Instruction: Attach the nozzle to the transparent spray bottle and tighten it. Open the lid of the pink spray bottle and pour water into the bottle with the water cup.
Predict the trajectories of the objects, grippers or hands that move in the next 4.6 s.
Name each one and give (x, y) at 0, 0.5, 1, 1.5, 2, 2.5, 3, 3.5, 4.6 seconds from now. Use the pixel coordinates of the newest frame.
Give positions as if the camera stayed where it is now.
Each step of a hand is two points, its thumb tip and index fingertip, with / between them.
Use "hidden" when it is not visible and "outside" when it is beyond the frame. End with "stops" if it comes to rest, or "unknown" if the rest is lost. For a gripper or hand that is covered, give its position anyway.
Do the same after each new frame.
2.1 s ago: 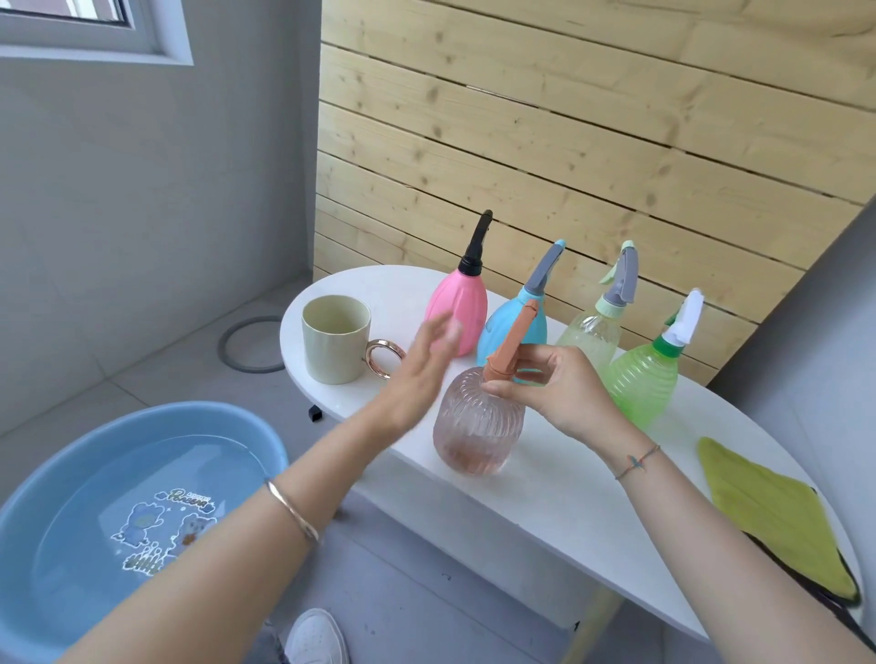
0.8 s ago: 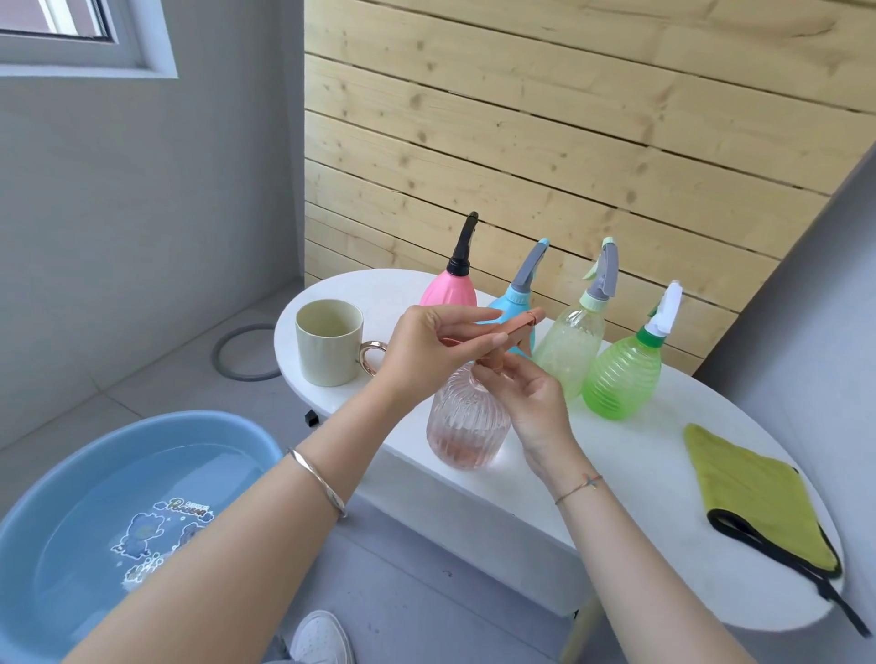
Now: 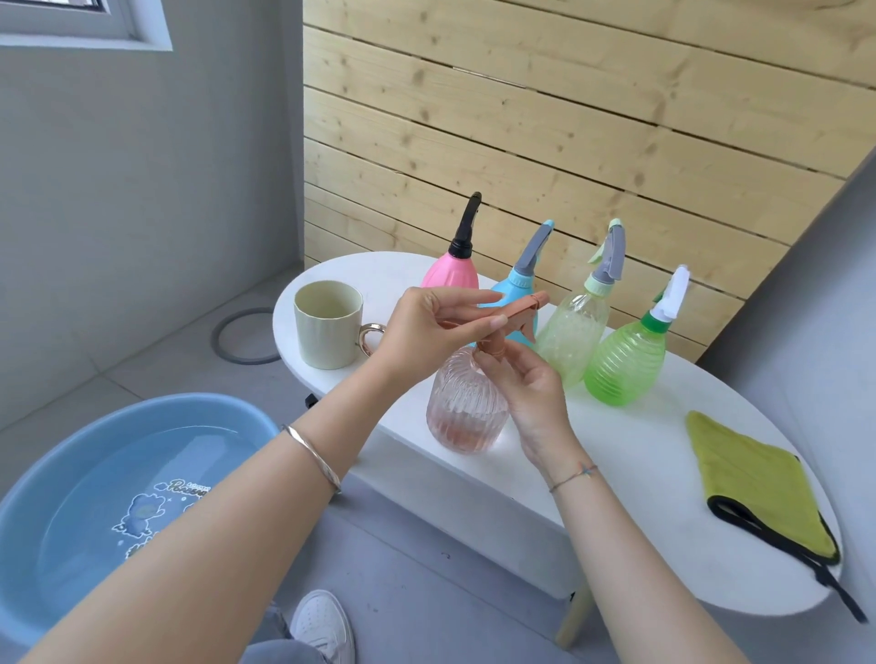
transparent ribbed spray bottle: (465, 407) (464, 407) (467, 406) (465, 408) (470, 400) (470, 397) (467, 395) (393, 210) (379, 274)
orange spray nozzle: (515, 314) (515, 316) (516, 316) (514, 317) (505, 321) (505, 321) (502, 317) (431, 113) (395, 210)
left hand: (496, 324)/(495, 300) (496, 326)/(497, 302) (496, 326)/(497, 302) (494, 325)/(495, 303) (462, 436)/(447, 346) (483, 433)/(466, 353) (438, 405)/(426, 342) (314, 162)/(346, 198) (345, 214)/(356, 258)
right hand: (475, 354)/(479, 342) (470, 356)/(487, 348) (487, 355)/(478, 336) (471, 349)/(482, 341) (477, 359)/(471, 346) (472, 357)/(474, 337) (459, 351)/(475, 334) (395, 158)/(407, 146) (382, 239)/(388, 218)

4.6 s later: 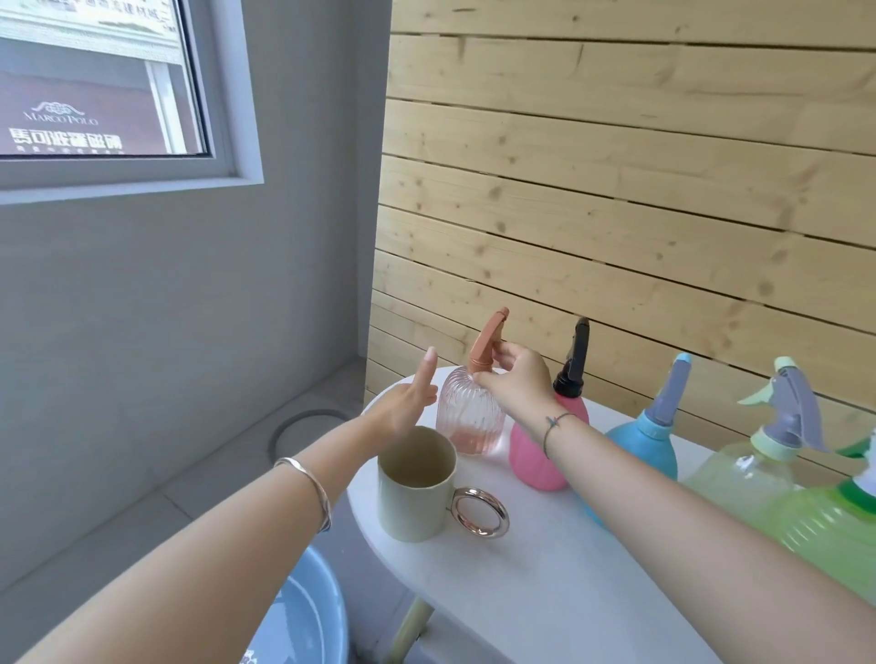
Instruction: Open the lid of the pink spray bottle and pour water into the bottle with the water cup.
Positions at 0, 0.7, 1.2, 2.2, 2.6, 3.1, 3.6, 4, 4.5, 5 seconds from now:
pink spray bottle: (543, 449) (544, 448) (762, 537) outside outside outside outside outside outside (148, 644)
black spray nozzle: (575, 359) (566, 356) (843, 324) outside outside (872, 261) (636, 513) (585, 568) (595, 563) (595, 563)
cream mug with ring handle: (416, 482) (416, 482) (416, 482) (416, 482) (416, 482) (416, 482) (416, 482) (416, 482) (416, 482) (335, 469)
left hand: (435, 350)/(439, 389) (538, 454)/(498, 387) (779, 603)/(639, 442) (724, 455)/(711, 483) outside/(713, 464) outside/(761, 571) outside/(556, 549) outside/(466, 552) outside/(340, 571) (187, 656)/(163, 579)
right hand: (473, 371)/(478, 346) (549, 384)/(555, 373) (759, 358)/(756, 350) outside outside/(854, 353) outside/(871, 317) (655, 567)/(660, 537) (597, 598)/(602, 591) (514, 494)/(494, 499) (410, 469)/(402, 505)

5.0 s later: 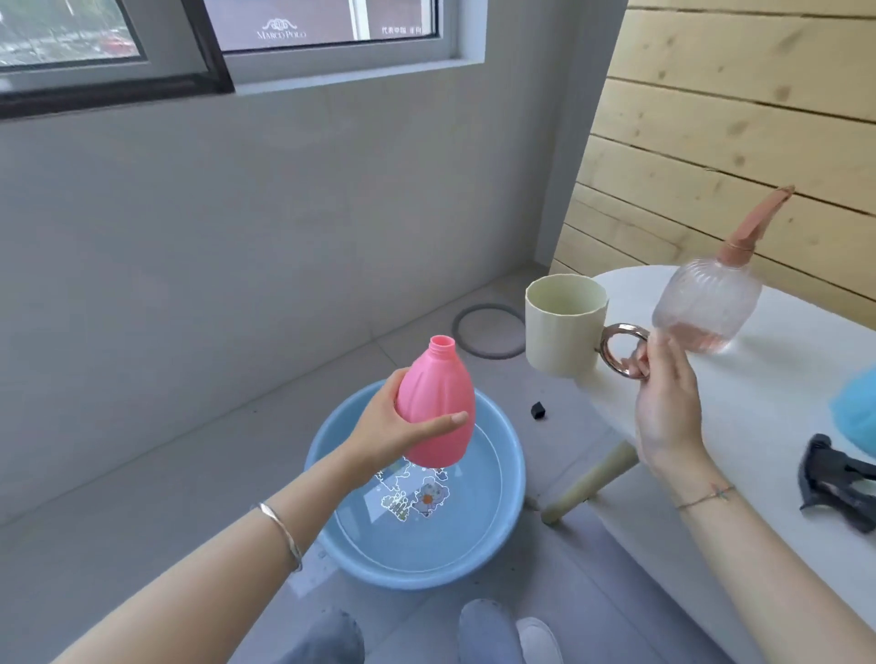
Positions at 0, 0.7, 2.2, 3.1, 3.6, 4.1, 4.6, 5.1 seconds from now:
pink spray bottle: (435, 404) (369, 440) (373, 466) stops
cream mug with ring handle: (565, 324) (441, 440) (415, 431) (408, 427) (402, 423) (395, 420) (390, 418) (382, 413)
left hand: (464, 418)/(435, 371) (396, 446)/(366, 420) (394, 489)/(371, 447) (397, 498)/(376, 455) stops
right hand: (653, 331)/(640, 360) (452, 424)/(471, 435) (451, 413)/(471, 425) (434, 411)/(458, 420) (426, 409)/(451, 416) (419, 407)/(438, 414) (410, 410)/(429, 416) (401, 411)/(418, 417)

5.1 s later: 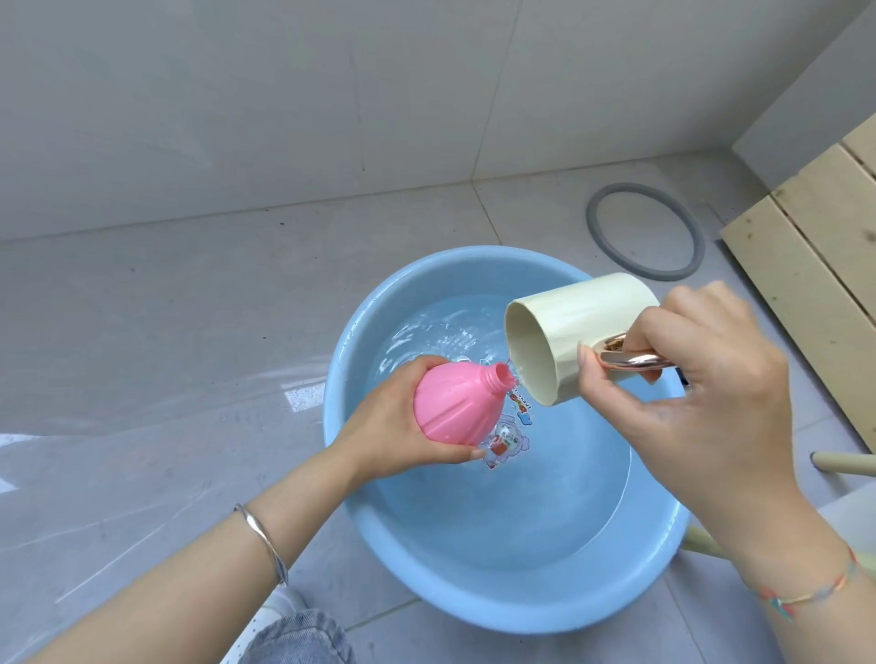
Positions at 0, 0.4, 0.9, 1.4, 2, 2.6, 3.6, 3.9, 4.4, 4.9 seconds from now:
cream mug with ring handle: (575, 337) (565, 335) (576, 408) (560, 441) (572, 381) (583, 365) (589, 351) (584, 347) (573, 333) (566, 334)
right hand: (590, 338)/(638, 371) (580, 340)/(624, 379) (597, 389)/(635, 417) (563, 431)/(593, 442) (647, 367)/(688, 406) (649, 348)/(692, 395) (627, 336)/(677, 382) (612, 337)/(658, 379) (587, 334)/(629, 374) (586, 338)/(627, 381)

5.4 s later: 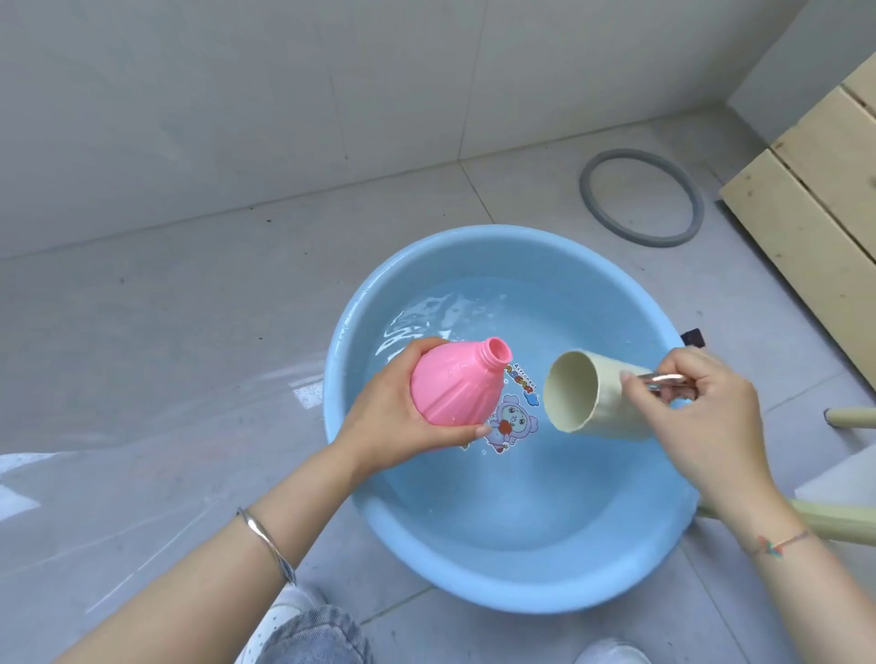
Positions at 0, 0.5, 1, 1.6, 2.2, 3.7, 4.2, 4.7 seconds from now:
cream mug with ring handle: (594, 394) (574, 426) (584, 390) (585, 333) (578, 327) (561, 300) (573, 300) (586, 413)
right hand: (622, 371)/(662, 400) (581, 422)/(612, 429) (627, 370)/(666, 400) (658, 305)/(694, 346) (628, 305)/(682, 346) (575, 304)/(621, 341) (609, 301)/(653, 344) (592, 405)/(622, 419)

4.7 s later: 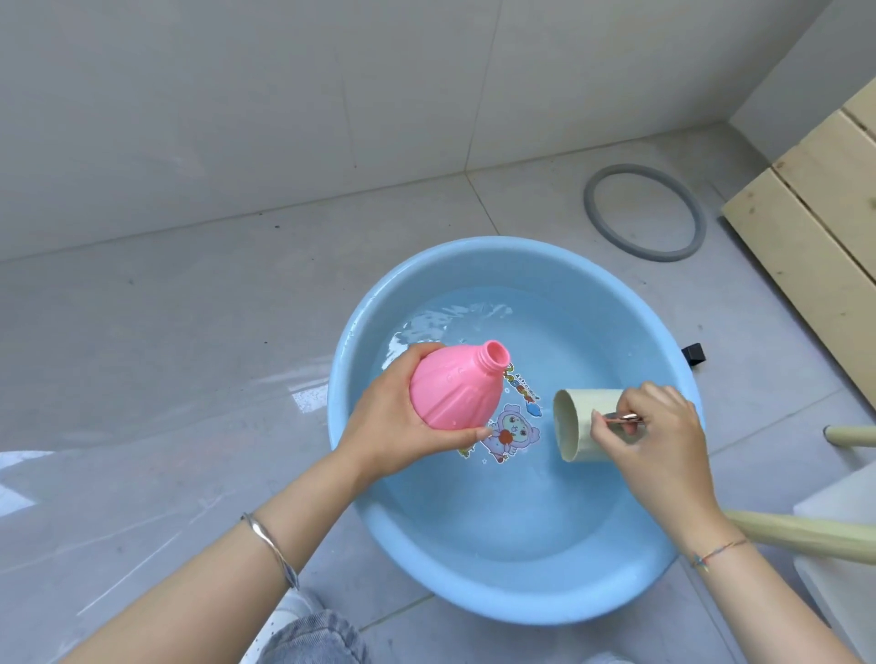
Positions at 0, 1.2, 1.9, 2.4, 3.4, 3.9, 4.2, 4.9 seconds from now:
cream mug with ring handle: (587, 424) (580, 345) (587, 334) (594, 326) (573, 319) (587, 323) (585, 405) (570, 414)
right hand: (593, 416)/(623, 432) (651, 322)/(689, 366) (643, 314)/(690, 356) (643, 305)/(689, 351) (590, 315)/(634, 347) (637, 314)/(678, 355) (612, 379)/(649, 411) (596, 390)/(636, 418)

